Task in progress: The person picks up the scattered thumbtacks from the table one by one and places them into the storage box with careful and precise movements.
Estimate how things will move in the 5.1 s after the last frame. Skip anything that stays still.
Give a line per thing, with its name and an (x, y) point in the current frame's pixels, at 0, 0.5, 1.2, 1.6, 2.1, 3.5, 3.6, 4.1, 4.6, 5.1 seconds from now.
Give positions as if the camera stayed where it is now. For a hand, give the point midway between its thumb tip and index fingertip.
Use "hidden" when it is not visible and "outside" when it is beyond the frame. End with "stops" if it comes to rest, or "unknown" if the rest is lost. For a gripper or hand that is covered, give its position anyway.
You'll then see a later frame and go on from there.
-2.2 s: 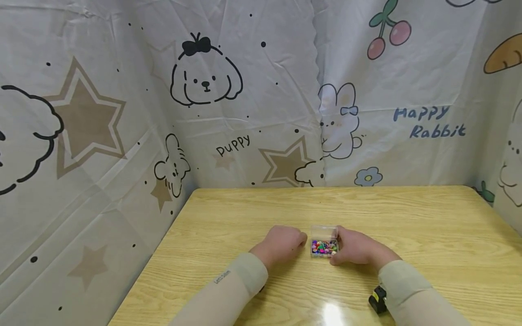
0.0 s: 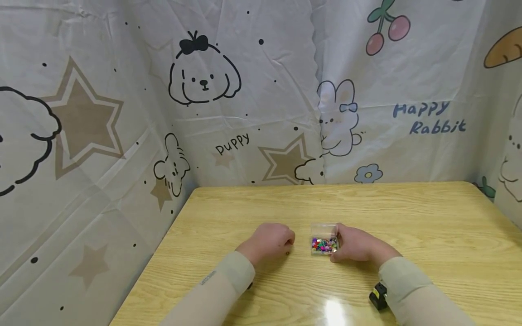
small thumbtack: hidden (291, 253) (294, 249) (295, 247) (312, 242) hidden hidden hidden hidden hidden
small thumbtack: hidden hidden hidden hidden hidden hidden hidden hidden (291, 244) (315, 240)
left hand: (283, 243) (282, 246) (281, 246) (286, 245) (301, 241) (287, 233) (282, 234) (278, 243) (281, 241) (301, 239)

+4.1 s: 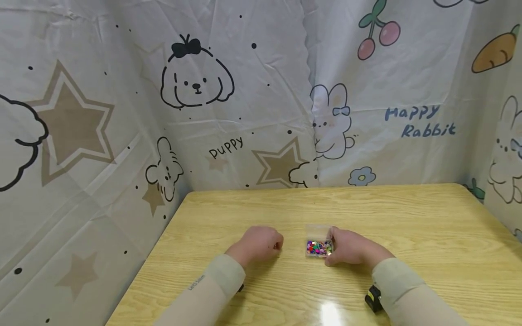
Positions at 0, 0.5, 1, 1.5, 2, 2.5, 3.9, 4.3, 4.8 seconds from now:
small thumbtack: hidden (285, 248) (309, 244) hidden hidden hidden hidden hidden hidden
small thumbtack: hidden hidden hidden hidden hidden hidden (288, 242) (309, 245) hidden
left hand: (272, 247) (276, 246) (296, 243) (301, 247) (300, 247) (282, 232) (279, 239) (297, 246) (299, 247)

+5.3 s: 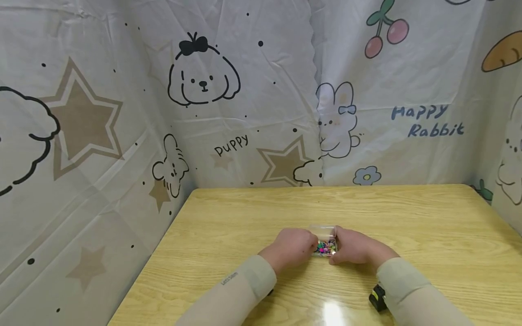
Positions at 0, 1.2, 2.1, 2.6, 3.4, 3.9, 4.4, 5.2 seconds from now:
small thumbtack: hidden hidden (285, 243) (291, 239) (314, 241) hidden hidden hidden
left hand: (303, 246) (275, 240) (276, 238) (281, 237) (303, 241) (305, 244) (305, 244) (284, 234)

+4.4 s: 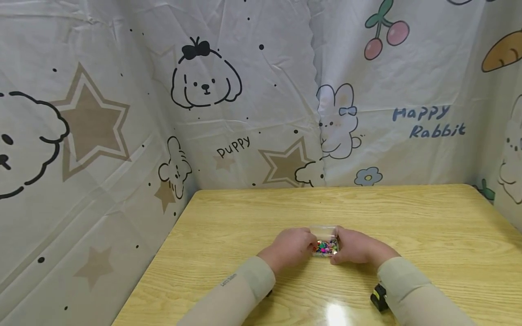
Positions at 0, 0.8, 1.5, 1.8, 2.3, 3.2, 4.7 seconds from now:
small thumbtack: hidden hidden (292, 241) (292, 242) (304, 243) hidden hidden
left hand: (306, 245) (285, 235) (282, 237) (282, 238) (294, 240) (309, 245) (280, 238)

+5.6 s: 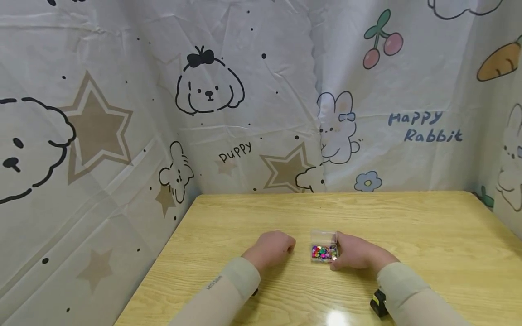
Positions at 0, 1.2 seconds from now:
left hand: (282, 246) (310, 250)

